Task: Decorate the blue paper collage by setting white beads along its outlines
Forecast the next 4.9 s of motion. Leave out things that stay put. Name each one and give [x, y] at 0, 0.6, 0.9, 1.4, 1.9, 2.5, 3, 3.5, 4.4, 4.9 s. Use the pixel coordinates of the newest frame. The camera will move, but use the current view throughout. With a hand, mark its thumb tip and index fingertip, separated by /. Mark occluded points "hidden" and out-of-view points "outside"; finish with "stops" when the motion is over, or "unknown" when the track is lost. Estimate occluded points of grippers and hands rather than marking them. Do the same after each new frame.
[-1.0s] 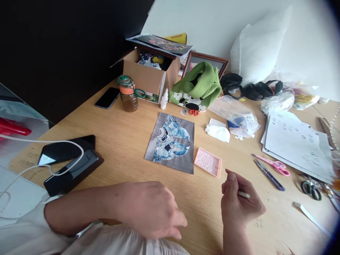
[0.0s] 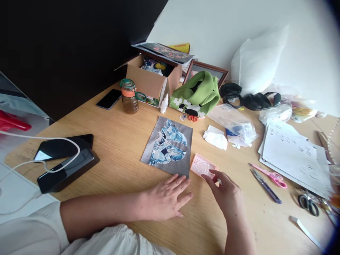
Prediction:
white bead picker pen: [216, 180] [218, 181] [218, 182] [216, 181] [212, 181] [246, 184] [224, 177] [215, 171] [214, 171] [218, 174]
left hand: [184, 216]/[192, 193] [182, 213]/[188, 191] [180, 213]/[186, 191] [180, 214]/[186, 191] [177, 212]/[184, 191] [177, 213]/[185, 193] [181, 206]/[189, 192] [178, 195]/[182, 186] stops
right hand: [204, 175]/[209, 173] [207, 177]/[212, 179] [206, 175]/[211, 177] [204, 176]/[209, 177] [203, 178]/[207, 179] [242, 177]/[230, 171] [220, 170]/[215, 172] [214, 168]/[209, 170] [212, 167]/[208, 170] [216, 168]/[211, 174]

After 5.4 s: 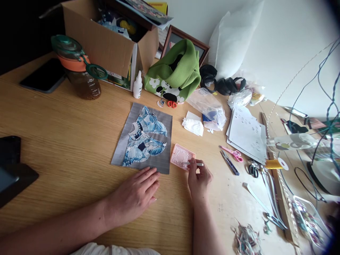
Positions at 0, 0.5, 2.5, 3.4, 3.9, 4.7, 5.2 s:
white bead picker pen: [195, 164] [195, 164] [128, 157] [127, 158] [127, 159] [190, 156] [191, 160]
left hand: [156, 195]/[160, 184] [156, 195]/[160, 184] [150, 192]/[151, 194] [151, 192]/[149, 195] [152, 194]/[149, 195] [154, 192]/[159, 184] [156, 191]/[158, 186]
right hand: [193, 160]/[189, 165] [192, 160]/[188, 165] [123, 154]/[126, 161] [121, 155]/[124, 161] [122, 155]/[125, 163] [188, 148]/[183, 155] [188, 156]/[184, 162]

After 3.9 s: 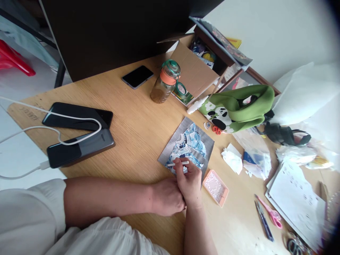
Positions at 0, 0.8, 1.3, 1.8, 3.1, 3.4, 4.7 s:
white bead picker pen: [178, 164] [239, 190] [230, 193] [228, 194] [228, 194] [228, 194] [183, 169]
left hand: [183, 205]/[178, 203] [189, 204]/[191, 199] [189, 204]/[191, 200] [188, 204]/[191, 200] [187, 203]/[190, 200] [186, 204]/[190, 200] [183, 201]/[183, 201]
right hand: [177, 159]/[174, 166] [241, 183]/[227, 185] [229, 188]/[218, 191] [228, 189]/[219, 190] [228, 189]/[218, 192] [227, 188]/[217, 193] [181, 165]/[177, 170]

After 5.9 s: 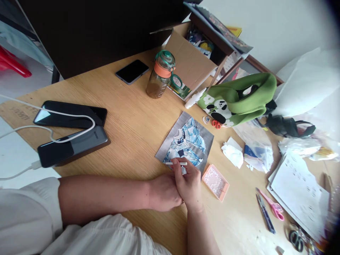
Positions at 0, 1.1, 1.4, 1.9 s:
white bead picker pen: [176, 164] [187, 166] [232, 185] [235, 194]
left hand: [181, 199]/[179, 196] [183, 198]/[185, 194] [185, 197]/[190, 194] [186, 198]/[190, 196]
right hand: [174, 160]/[171, 164] [185, 162]/[179, 166] [235, 179]/[223, 181] [237, 188]/[225, 190]

